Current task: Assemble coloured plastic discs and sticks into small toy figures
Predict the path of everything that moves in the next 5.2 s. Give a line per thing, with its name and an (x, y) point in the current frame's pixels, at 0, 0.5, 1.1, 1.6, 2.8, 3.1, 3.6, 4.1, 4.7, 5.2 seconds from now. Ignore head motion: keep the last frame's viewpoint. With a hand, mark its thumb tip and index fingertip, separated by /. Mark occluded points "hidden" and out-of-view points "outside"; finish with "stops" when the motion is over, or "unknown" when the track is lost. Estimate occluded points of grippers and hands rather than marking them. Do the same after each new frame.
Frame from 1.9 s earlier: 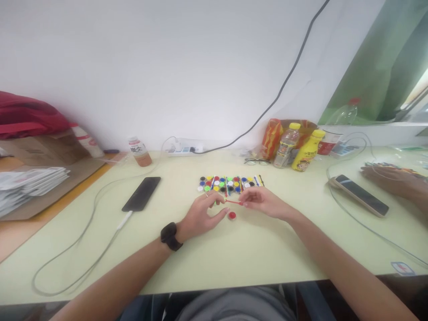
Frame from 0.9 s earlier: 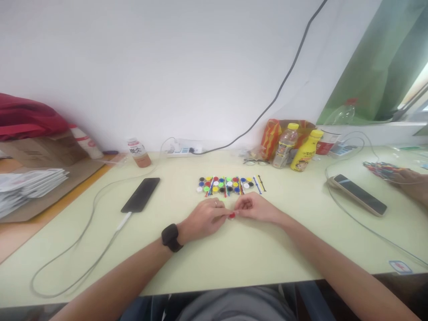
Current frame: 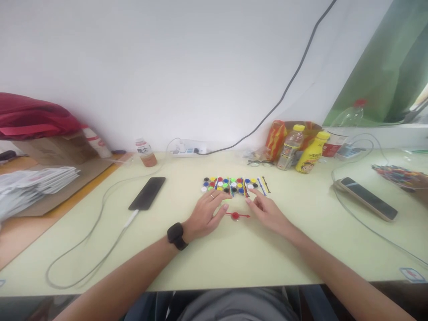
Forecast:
white plastic disc: (250, 186) (250, 186) (250, 186) (255, 189) (238, 204) (239, 204) (240, 206) (241, 210) (241, 209) (252, 199)
left hand: (226, 206)/(233, 201) (224, 201)/(230, 197) (223, 198)/(227, 196) (223, 198)/(227, 196) (240, 211)/(239, 208) (238, 207)/(237, 204) (239, 207)/(237, 208) (241, 211)/(239, 211) (241, 212)/(238, 210) (221, 195)/(222, 195)
right hand: (245, 201)/(244, 205) (258, 186)/(265, 205) (258, 194)/(251, 186) (257, 189)/(257, 191) (240, 211)/(243, 205) (241, 209)/(237, 200) (241, 209)/(239, 209) (244, 210)/(244, 211) (245, 208)/(241, 209) (251, 197)/(250, 199)

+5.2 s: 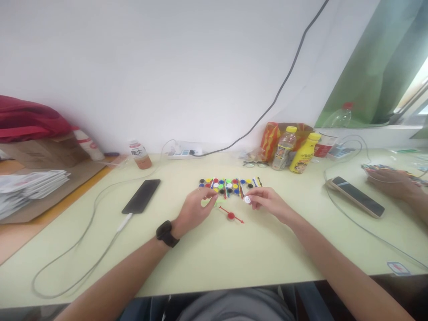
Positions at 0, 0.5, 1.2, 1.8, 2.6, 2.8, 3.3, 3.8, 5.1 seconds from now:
red plastic disc: (231, 216) (231, 216) (230, 219) hidden hidden hidden hidden hidden (290, 200)
red plastic stick: (231, 215) (231, 215) (226, 214) (249, 218) (274, 207) (280, 205) (292, 200) stops
green plastic disc: hidden (211, 204) (225, 211) (253, 214) (281, 198) stops
green plastic stick: (219, 202) (214, 202) (226, 210) (239, 223) hidden hidden hidden hidden hidden
white plastic disc: (247, 200) (247, 202) hidden hidden (247, 202) (247, 202) (247, 202) (247, 202) (235, 209)
white plastic stick: hidden hidden hidden hidden (254, 187) (254, 187) (254, 187) (256, 188) (242, 205)
left hand: (216, 197)/(218, 196) (216, 203)/(219, 204) (228, 216)/(230, 212) (224, 207)/(227, 202) (223, 212)/(228, 207) (224, 213)/(229, 208) stops
right hand: (247, 197)/(245, 200) (249, 199)/(247, 202) (230, 224)/(229, 217) (247, 222)/(246, 224) (276, 189)/(275, 188) (263, 191)/(259, 188) (260, 188)/(258, 190) (260, 186)/(257, 190) (252, 202)/(252, 205)

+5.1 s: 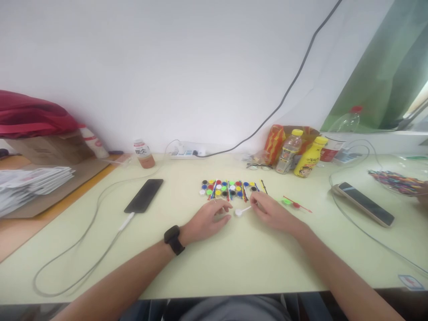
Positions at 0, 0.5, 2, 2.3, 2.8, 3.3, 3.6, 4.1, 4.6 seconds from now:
white plastic disc: (239, 212) (231, 217) stops
white plastic stick: (246, 209) (241, 210) (234, 218) stops
left hand: (229, 218)/(233, 212) (233, 221)/(232, 219) (230, 222)/(235, 222) (232, 226)/(235, 225) (232, 226)/(236, 215) (224, 205)/(228, 201) stops
right hand: (256, 205)/(255, 209) (246, 205)/(247, 211) (243, 221)/(239, 225) (244, 222)/(242, 226) (241, 215)/(244, 215) (257, 193)/(260, 201) (264, 194)/(261, 191) (268, 193)/(263, 188) (265, 194)/(262, 195)

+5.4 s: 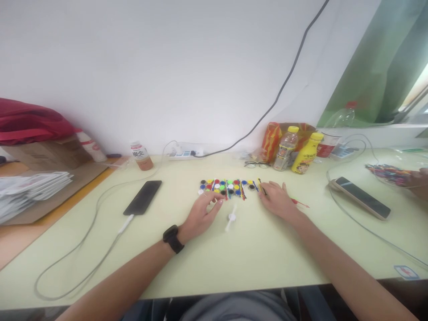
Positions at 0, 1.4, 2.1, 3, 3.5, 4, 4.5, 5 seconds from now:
white plastic disc: (232, 217) (232, 217) (232, 217) (232, 221) (241, 208) hidden hidden hidden
white plastic stick: (231, 218) (231, 218) (231, 218) (233, 221) (241, 213) (273, 202) (275, 202) (278, 202)
black plastic stick: (263, 187) (263, 187) (273, 189) (246, 227) (246, 227) (242, 220) (236, 223) (229, 206)
black plastic disc: (252, 186) (252, 186) (252, 186) (252, 186) (252, 186) (252, 186) (252, 188) (251, 202)
left hand: (221, 201)/(225, 200) (221, 202)/(224, 200) (224, 206)/(225, 209) (229, 224)/(233, 219) (230, 219)/(231, 217) (239, 241)/(242, 238) (235, 228)/(236, 231) (227, 211)/(227, 214)
right hand: (262, 194)/(260, 192) (264, 192)/(261, 195) (268, 183)/(262, 183) (236, 224)/(233, 215) (245, 211)/(242, 209) (277, 203)/(280, 204) (257, 197)/(252, 189) (255, 203)/(254, 206)

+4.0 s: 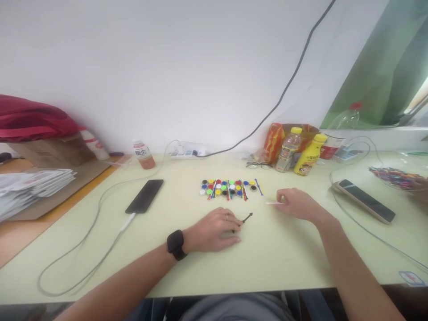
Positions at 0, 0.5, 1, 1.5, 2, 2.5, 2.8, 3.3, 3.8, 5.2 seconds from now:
black plastic stick: (243, 220) (238, 224) (231, 206) (221, 204) (229, 212) stops
black plastic disc: (253, 187) (254, 188) (253, 203) (230, 216) stops
left hand: (240, 242)/(244, 239) (236, 228)/(237, 231) (229, 211)/(228, 214) (226, 204)/(225, 202) (231, 215)/(232, 216) (226, 216)/(232, 218) (226, 216)/(233, 218) (226, 223)/(230, 221) (223, 216)/(230, 204) (225, 208)/(227, 201)
right hand: (278, 205)/(282, 206) (258, 198)/(253, 189) (256, 204)/(255, 207) (238, 226)/(232, 217) (237, 213)/(237, 216) (239, 215)/(238, 219) (240, 215)/(239, 219) (240, 215)/(238, 219) (240, 208)/(238, 204) (257, 211)/(264, 216)

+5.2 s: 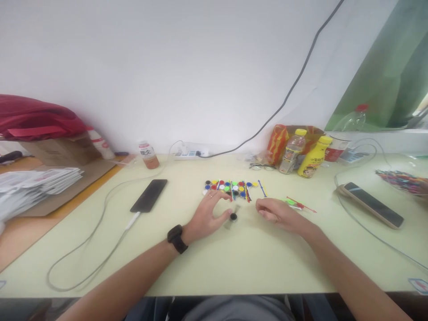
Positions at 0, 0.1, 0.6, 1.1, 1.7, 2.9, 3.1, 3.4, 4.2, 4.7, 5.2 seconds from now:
yellow plastic disc: (255, 185) (255, 185) (255, 185) (255, 185) (255, 185) (255, 185) (255, 185) (255, 185) (260, 189) (263, 194) (253, 210)
yellow plastic stick: hidden hidden hidden hidden (270, 168) (261, 184) (260, 184) (260, 184) (266, 187) (267, 191) (258, 204)
right hand: (261, 212)/(267, 217) (262, 209)/(264, 213) (272, 185)/(267, 185) (268, 187)/(267, 191) (279, 178)/(276, 181) (268, 184)/(265, 187) (268, 184)/(264, 185) (267, 184)/(263, 185) (270, 188)/(270, 191) (272, 191)/(275, 195) (265, 202)/(266, 206)

